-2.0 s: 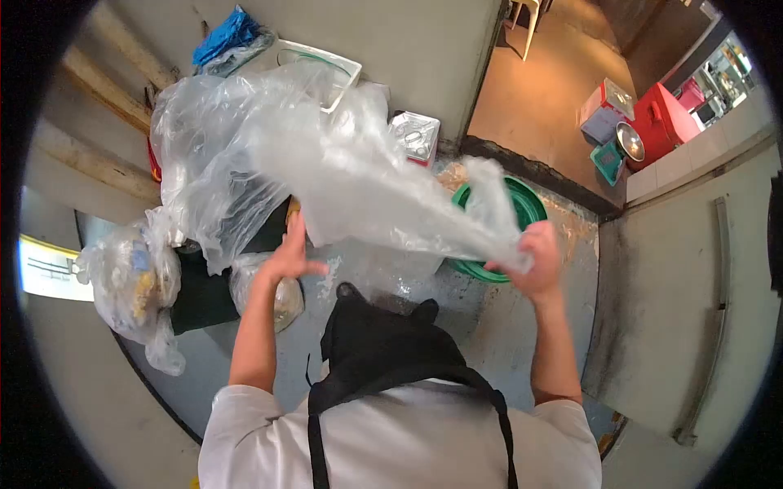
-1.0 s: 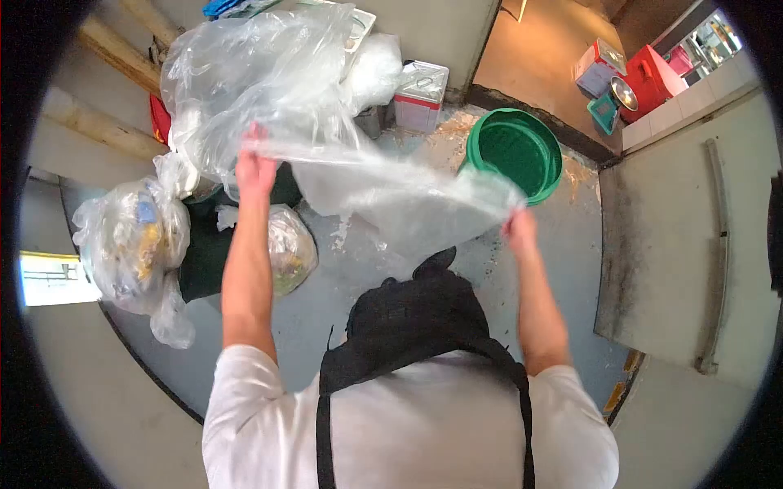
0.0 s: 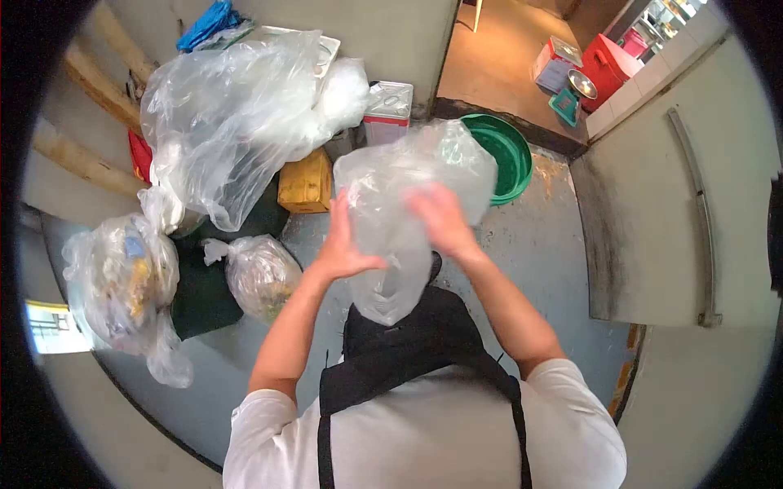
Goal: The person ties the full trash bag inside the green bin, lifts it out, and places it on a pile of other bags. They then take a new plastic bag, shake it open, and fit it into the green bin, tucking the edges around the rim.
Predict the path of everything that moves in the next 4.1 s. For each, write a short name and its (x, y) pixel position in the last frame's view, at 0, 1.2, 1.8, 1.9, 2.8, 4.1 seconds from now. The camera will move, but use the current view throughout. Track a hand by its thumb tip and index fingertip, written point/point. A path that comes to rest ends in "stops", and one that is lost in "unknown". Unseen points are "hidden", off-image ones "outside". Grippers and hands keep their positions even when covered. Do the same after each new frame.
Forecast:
clear plastic bin liner: (404, 208) (380, 224) (549, 216) (551, 188) (576, 175) (487, 143)
left hand: (358, 232)/(340, 198) (318, 170)/(302, 125) (544, 173)/(546, 142) (545, 157)/(542, 132) (502, 142)/(512, 145) (463, 154)/(445, 147)
right hand: (423, 205)/(417, 203) (459, 211)/(440, 193) (564, 83)/(550, 76) (598, 77)/(554, 59) (630, 199)/(627, 188) (511, 149)/(514, 135)

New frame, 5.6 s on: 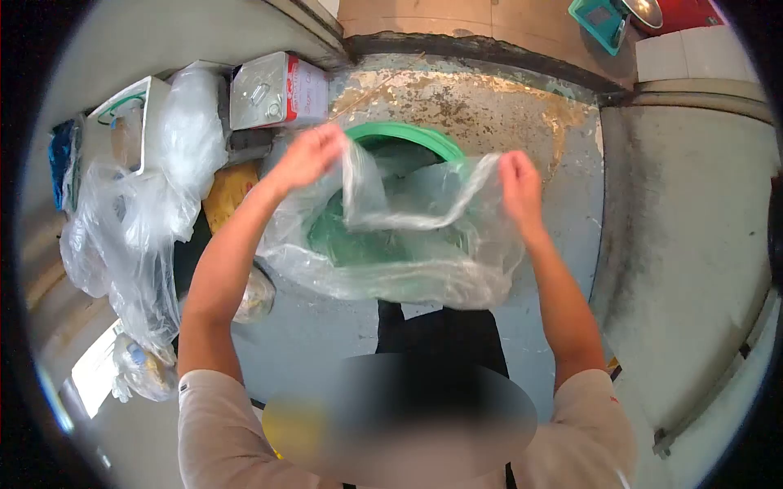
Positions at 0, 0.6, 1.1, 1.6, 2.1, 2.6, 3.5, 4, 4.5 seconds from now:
clear plastic bin liner: (398, 238) (393, 226) (386, 227) (377, 232) (357, 271) (353, 265) (386, 285) (382, 276) (380, 276)
left hand: (342, 149)/(335, 152) (280, 203)/(295, 212) (281, 236)/(287, 237) (311, 238)/(316, 241) (285, 239)/(307, 230) (277, 262)/(287, 255) (354, 211)/(347, 202) (363, 194)/(365, 190) (392, 217)/(394, 223)
right hand: (494, 167)/(494, 168) (517, 238)/(505, 245) (480, 247)/(476, 249) (450, 199)/(442, 200) (408, 213)/(403, 209) (420, 206)/(419, 213) (400, 223)/(392, 209) (378, 232)/(380, 220) (362, 213)/(372, 209)

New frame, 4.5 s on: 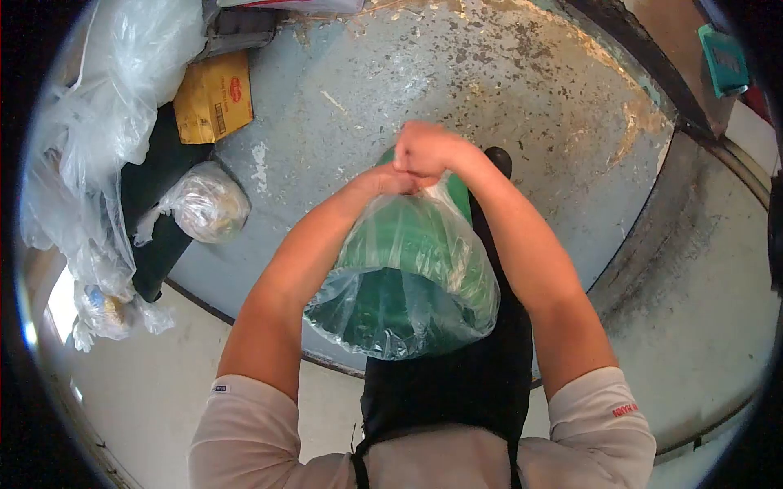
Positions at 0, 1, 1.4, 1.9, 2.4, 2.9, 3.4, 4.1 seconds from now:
left hand: (440, 180)/(435, 183) (423, 162)/(421, 162) (406, 168)/(401, 159) (408, 165)/(405, 158) (374, 175)/(369, 184) (450, 181)/(450, 178) (432, 171)/(439, 165) (415, 172)/(414, 162)
right hand: (398, 164)/(414, 160) (405, 187)/(409, 183) (428, 164)/(419, 163) (420, 162)/(423, 159) (451, 222)/(454, 222) (426, 153)/(434, 157) (428, 185)/(427, 182) (417, 171)/(414, 177)

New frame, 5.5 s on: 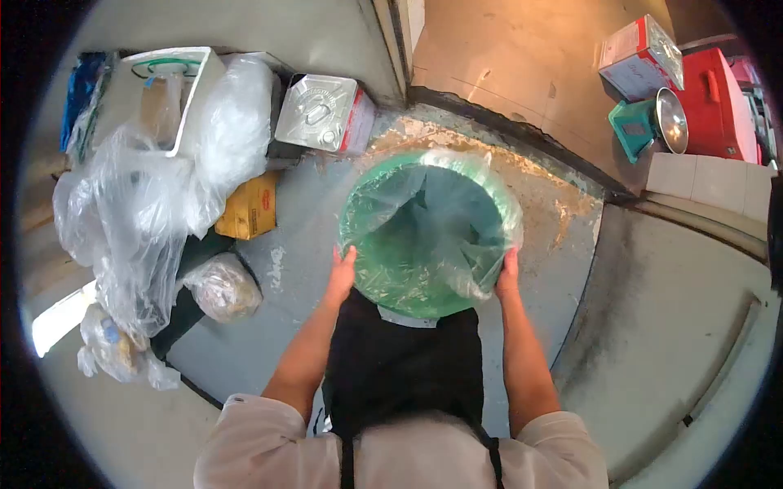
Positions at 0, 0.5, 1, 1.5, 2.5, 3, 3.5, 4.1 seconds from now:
clear plastic bin liner: (433, 232) (426, 244) (444, 255) (442, 268) (458, 287) (451, 283) (447, 280) (453, 287)
green plastic bin: (428, 235) (419, 251) (428, 257) (426, 271) stops
left hand: (351, 248)/(342, 244) (347, 237)/(336, 223) (449, 193)/(433, 176) (434, 218)/(426, 201) (485, 245)/(477, 240) (483, 247)/(478, 245) (487, 244)/(484, 233) (484, 258)/(477, 252)
right hand: (518, 247)/(502, 234) (506, 221)/(486, 223) (500, 225)/(479, 227) (494, 241)/(490, 250) (495, 256)/(496, 252) (486, 253)/(482, 253) (483, 250)/(478, 249) (487, 257)/(483, 259)

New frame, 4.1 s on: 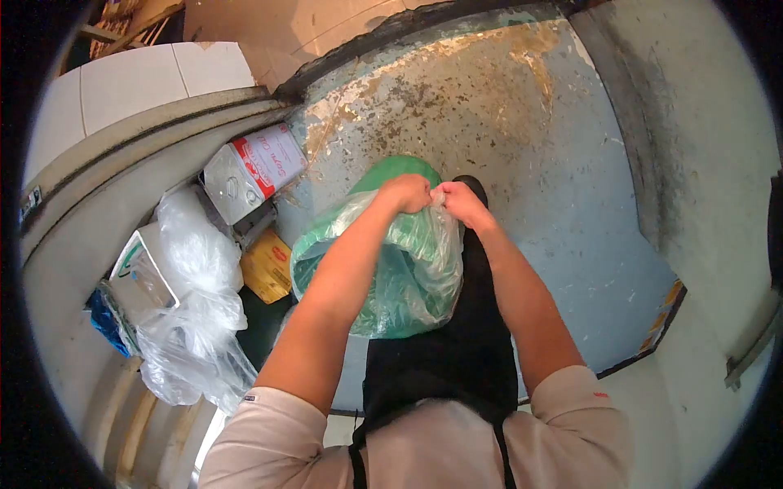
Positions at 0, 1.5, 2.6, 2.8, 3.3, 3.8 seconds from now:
clear plastic bin liner: (404, 263) (393, 265) (351, 249) (311, 270) (247, 294) (242, 294)
green plastic bin: (391, 251) (391, 251) (358, 248) (321, 267) (251, 290) (254, 289)
left hand: (430, 201)/(423, 197) (412, 191)/(409, 188) (319, 297)/(316, 287) (320, 315)/(321, 307) (286, 327)/(312, 314) (309, 291)/(312, 292)
right hand: (436, 195)/(434, 200) (428, 188)/(424, 185) (421, 272)/(437, 226) (357, 278)/(369, 230) (418, 310)/(425, 297) (692, 398)/(682, 369)

